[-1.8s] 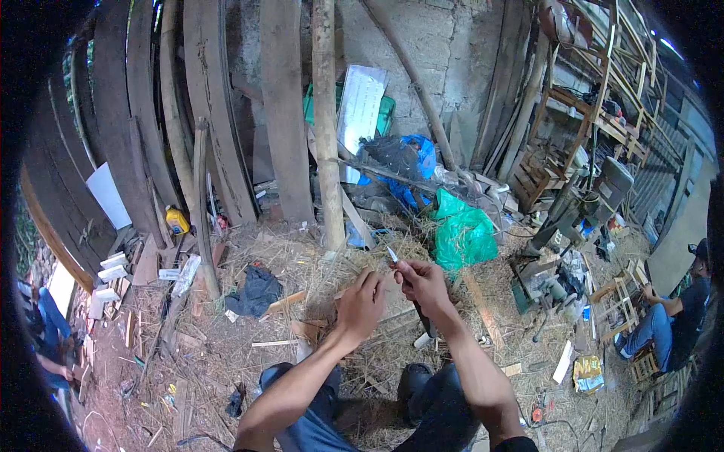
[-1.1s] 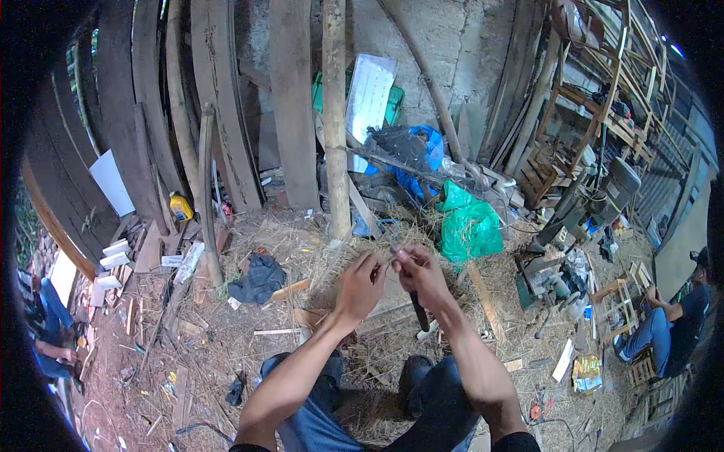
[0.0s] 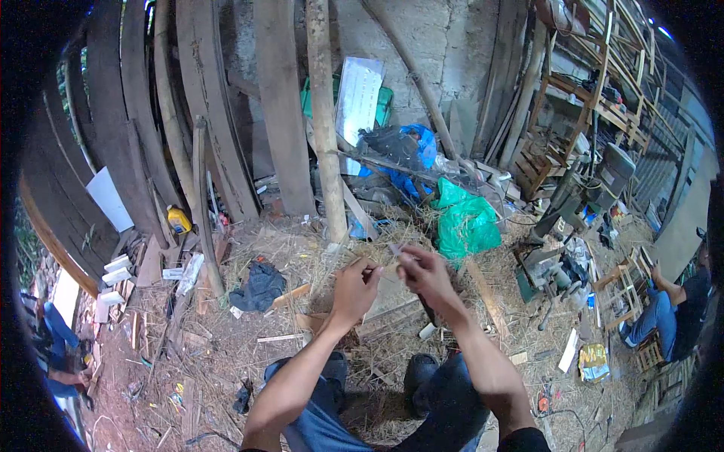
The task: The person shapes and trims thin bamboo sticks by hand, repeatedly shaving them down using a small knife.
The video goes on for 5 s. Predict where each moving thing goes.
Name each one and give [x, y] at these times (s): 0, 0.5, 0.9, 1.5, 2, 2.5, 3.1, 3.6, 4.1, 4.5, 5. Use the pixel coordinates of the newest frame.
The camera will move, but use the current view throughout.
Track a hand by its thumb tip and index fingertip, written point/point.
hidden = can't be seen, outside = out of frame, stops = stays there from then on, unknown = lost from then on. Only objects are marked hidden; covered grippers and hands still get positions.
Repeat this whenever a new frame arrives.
small knife with black handle: [414, 284] [451, 271] [440, 279] [416, 284] [403, 295] [428, 268] [426, 279] [428, 287] [421, 286] [454, 278] [415, 278]
thin bamboo stick: [388, 266] [387, 267] [387, 265] [352, 259] [331, 242] [397, 262] [392, 265] [390, 267] [395, 269] [375, 272] [383, 264]
left hand: [380, 271]/[377, 269] [371, 276]/[371, 277] [375, 272]/[376, 272] [354, 261]/[357, 255] [332, 241]/[327, 233] [386, 272]/[389, 268] [385, 278]/[384, 272] [380, 284]/[387, 272] [382, 284]/[390, 274] [361, 273]/[360, 267] [373, 263]/[371, 259]
right hand: [404, 256]/[397, 255] [449, 236]/[441, 246] [419, 253]/[418, 252] [392, 278]/[394, 284] [389, 269]/[388, 275] [426, 237]/[418, 236] [416, 249]/[414, 261] [417, 251]/[410, 256] [406, 258]/[405, 267] [448, 246]/[440, 252] [405, 257]/[401, 249]

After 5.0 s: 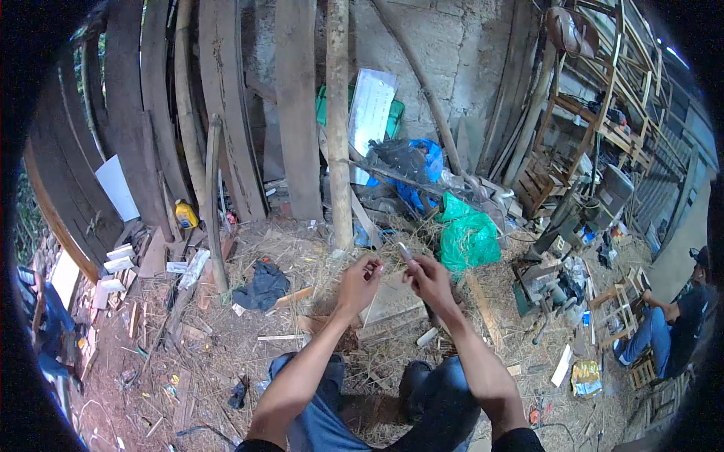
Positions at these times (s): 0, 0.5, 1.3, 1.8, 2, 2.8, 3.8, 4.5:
small knife with black handle: [419, 284] [419, 293] [446, 282] [432, 286] [468, 281] [424, 293] [422, 296] [454, 288]
thin bamboo stick: [390, 269] [402, 273] [415, 267] [402, 279] [389, 278] [404, 276] [401, 277] [415, 275]
left hand: [381, 267]/[379, 263] [398, 275]/[400, 276] [393, 287]/[392, 287] [389, 290]/[389, 290] [376, 287]/[377, 286] [399, 280]/[400, 283] [393, 280]/[394, 279] [403, 287]/[403, 284]
right hand: [411, 264]/[407, 256] [409, 271]/[405, 274] [438, 257]/[435, 263] [426, 264]/[425, 274] [468, 250]/[463, 256] [413, 270]/[409, 275] [410, 269]/[403, 271] [447, 254]/[437, 263]

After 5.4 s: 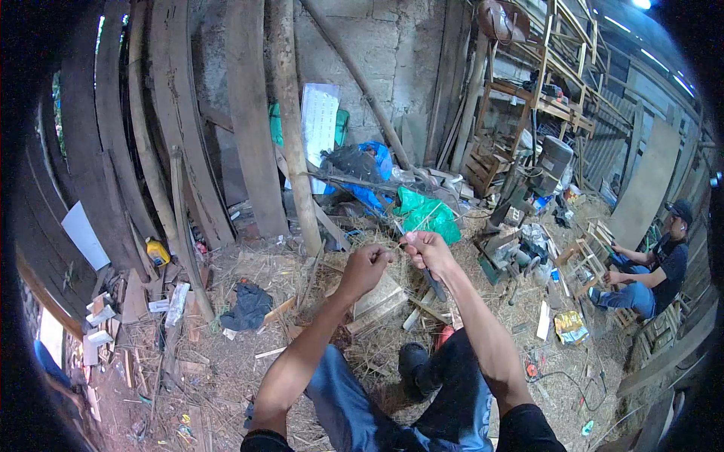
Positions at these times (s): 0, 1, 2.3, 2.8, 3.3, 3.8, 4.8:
small knife with black handle: [421, 261] [447, 251] [453, 258] [470, 246] [440, 260] stops
thin bamboo stick: [405, 241] [406, 256] [435, 248] [431, 258] [423, 245] [402, 266] [417, 253]
left hand: [388, 255]/[389, 258] [402, 262]/[399, 268] [430, 248]/[431, 255] [421, 260]/[421, 266] [420, 247]/[417, 249] [420, 249]/[419, 249] [418, 253]/[414, 255]
right hand: [407, 235]/[402, 244] [445, 225]/[435, 226] [441, 234]/[435, 240] [460, 216]/[454, 222] [430, 237]/[425, 244] stops

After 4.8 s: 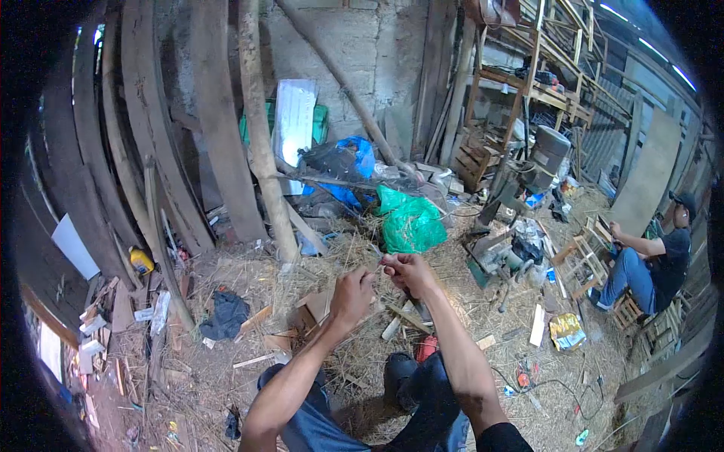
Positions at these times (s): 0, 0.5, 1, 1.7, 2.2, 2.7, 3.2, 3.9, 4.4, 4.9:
small knife with black handle: [402, 280] [387, 287] [333, 298] [332, 288] [344, 284] [354, 275] [355, 284] [375, 276] [367, 280] [361, 282]
thin bamboo stick: [374, 272] [302, 279] [299, 277] [310, 271] [320, 271] [331, 272] [331, 275] [331, 279] [322, 281] [338, 276]
left hand: [374, 273]/[371, 275] [306, 289]/[310, 285] [290, 276]/[293, 275] [304, 267]/[306, 263] [316, 276]/[316, 270] [322, 278]/[322, 273] [322, 279]/[321, 276] [320, 287]/[321, 286] [308, 282]/[309, 279] [325, 282]/[328, 280]
right hand: [386, 255]/[384, 266] [363, 259]/[364, 265] [317, 268]/[314, 273] [314, 263]/[311, 258] [328, 261]/[328, 270] [339, 258]/[342, 268] [341, 263]/[341, 273] [364, 248]/[363, 260] [357, 252]/[352, 255] [344, 261]/[342, 267]

